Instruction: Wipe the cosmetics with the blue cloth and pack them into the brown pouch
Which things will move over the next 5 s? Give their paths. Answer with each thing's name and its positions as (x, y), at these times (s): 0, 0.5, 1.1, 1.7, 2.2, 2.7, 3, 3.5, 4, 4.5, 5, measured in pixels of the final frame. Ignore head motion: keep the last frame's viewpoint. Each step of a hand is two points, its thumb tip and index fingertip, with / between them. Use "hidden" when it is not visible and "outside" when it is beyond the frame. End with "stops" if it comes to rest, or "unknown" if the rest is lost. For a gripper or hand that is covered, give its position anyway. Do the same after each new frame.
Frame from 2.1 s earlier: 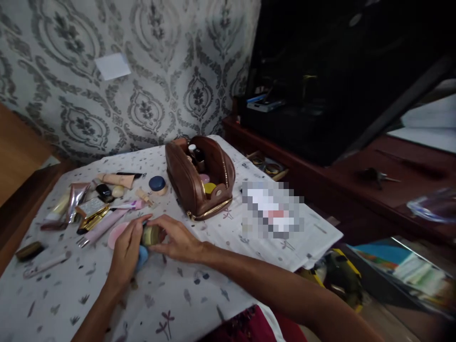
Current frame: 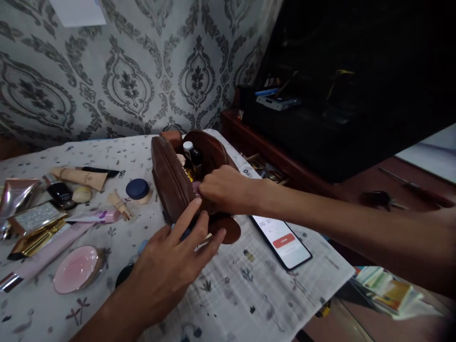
blue cloth: (145, 247) (143, 246) (180, 235) (182, 243) (171, 243) (67, 248) (90, 294) (132, 304) (157, 297) hidden hidden
green jar with dark lid: (125, 276) (125, 276) (125, 276) (125, 276) (125, 276) (125, 276) (125, 276) (142, 306) (176, 305) (238, 211) hidden
left hand: (185, 248)/(220, 229) (187, 244)/(218, 228) (179, 246)/(214, 230) (175, 246)/(213, 235) (173, 250)/(204, 239) (86, 245)/(106, 218) (110, 281)/(108, 255) (147, 321)/(148, 279) (164, 338)/(165, 267) (206, 241)/(217, 218) (188, 243)/(207, 228)

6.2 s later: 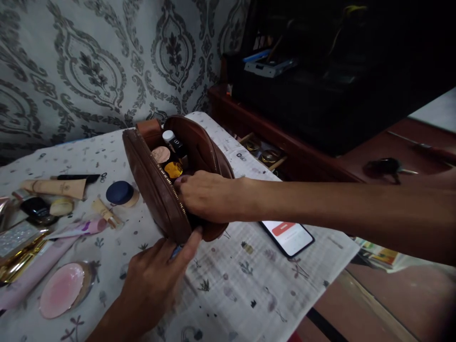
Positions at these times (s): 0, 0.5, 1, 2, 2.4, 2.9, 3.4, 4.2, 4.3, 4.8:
blue cloth: (175, 253) (175, 251) (173, 246) (109, 296) (70, 296) hidden hidden outside (61, 335) outside
small olive and black jar: outside outside outside outside outside outside outside (122, 252) (131, 254) (114, 281)
left hand: (179, 254)/(199, 233) (171, 252)/(201, 226) (173, 248)/(201, 224) (110, 273)/(116, 245) (82, 283)/(77, 263) outside/(22, 257) outside (60, 331)/(67, 294) (74, 334)/(79, 297) (57, 305)/(100, 271)
right hand: (189, 209)/(193, 210) (235, 200)/(235, 213) (220, 199)/(226, 208) (211, 300)/(201, 305) (154, 313)/(148, 328) outside outside (85, 305)/(98, 274) (83, 314)/(98, 281) outside/(67, 329)

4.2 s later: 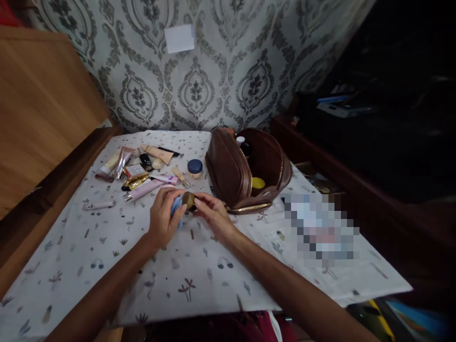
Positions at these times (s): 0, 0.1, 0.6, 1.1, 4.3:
blue cloth: (177, 206) (181, 205) (176, 229) (228, 228) hidden
small olive and black jar: (188, 199) (192, 203) (176, 215) (217, 194) hidden
left hand: (183, 202)/(186, 190) (187, 208)/(191, 194) (180, 193)/(189, 195) (232, 197)/(246, 190) unknown
right hand: (193, 199)/(190, 194) (190, 203)/(189, 198) (182, 227)/(180, 207) (256, 198)/(256, 177) (237, 166)/(232, 172)

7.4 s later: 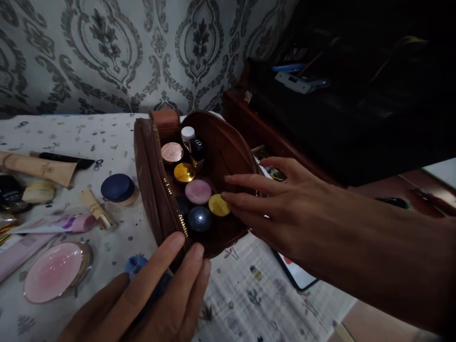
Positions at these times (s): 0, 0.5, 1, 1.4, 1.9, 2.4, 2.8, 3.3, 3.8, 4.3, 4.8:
blue cloth: hidden (137, 277) (97, 278) (78, 279) (59, 288) (47, 311) (49, 319) (50, 316) (40, 324) (42, 313) (41, 308)
round pink compact: (56, 272) (56, 272) (56, 272) (63, 279) (72, 287) (80, 295) (78, 298) (79, 296) (88, 277) (77, 254) (76, 255)

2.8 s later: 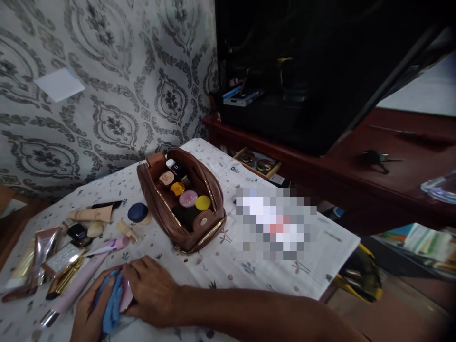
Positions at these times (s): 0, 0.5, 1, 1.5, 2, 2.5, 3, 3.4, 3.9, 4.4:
blue cloth: (112, 301) (112, 298) (107, 301) (107, 297) (106, 296) (85, 287) (80, 281) (75, 276) hidden hidden
round pink compact: (126, 294) (127, 291) (130, 276) (122, 260) stops
small white and purple tube: (109, 247) (109, 247) (109, 247) (109, 247) (109, 247) (109, 247) (107, 241) (110, 236) stops
left hand: (116, 278)/(119, 273) (114, 274)/(118, 272) (103, 276)/(115, 269) (96, 282)/(105, 267) (91, 282)/(103, 268) (78, 281)/(78, 274) (90, 269)/(96, 255) (56, 266)/(72, 249) (62, 292)/(72, 277) (60, 279)/(72, 269)
right hand: (113, 321)/(123, 273) (118, 317)/(120, 271) (128, 299)/(119, 266) (138, 269)/(126, 252) (147, 270)/(137, 255) (140, 244)/(131, 239) (137, 243)/(129, 242) (139, 245)/(130, 245) (138, 245)/(133, 244) (137, 244)/(133, 242)

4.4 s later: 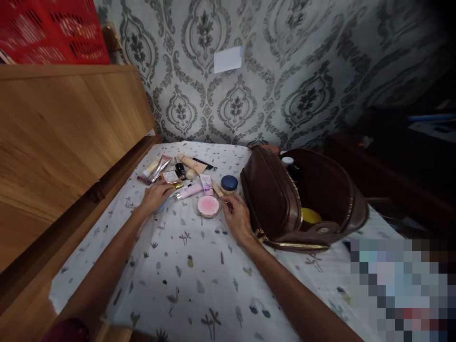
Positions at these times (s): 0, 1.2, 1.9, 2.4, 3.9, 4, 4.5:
blue cloth: hidden (139, 190) (128, 188) hidden (132, 189) (129, 185) (132, 194)
rosy brown lip gloss: (144, 180) (141, 177) hidden hidden (127, 187) stops
left hand: (170, 188)/(174, 187) (144, 176)/(141, 172) (135, 174)/(132, 172) unknown

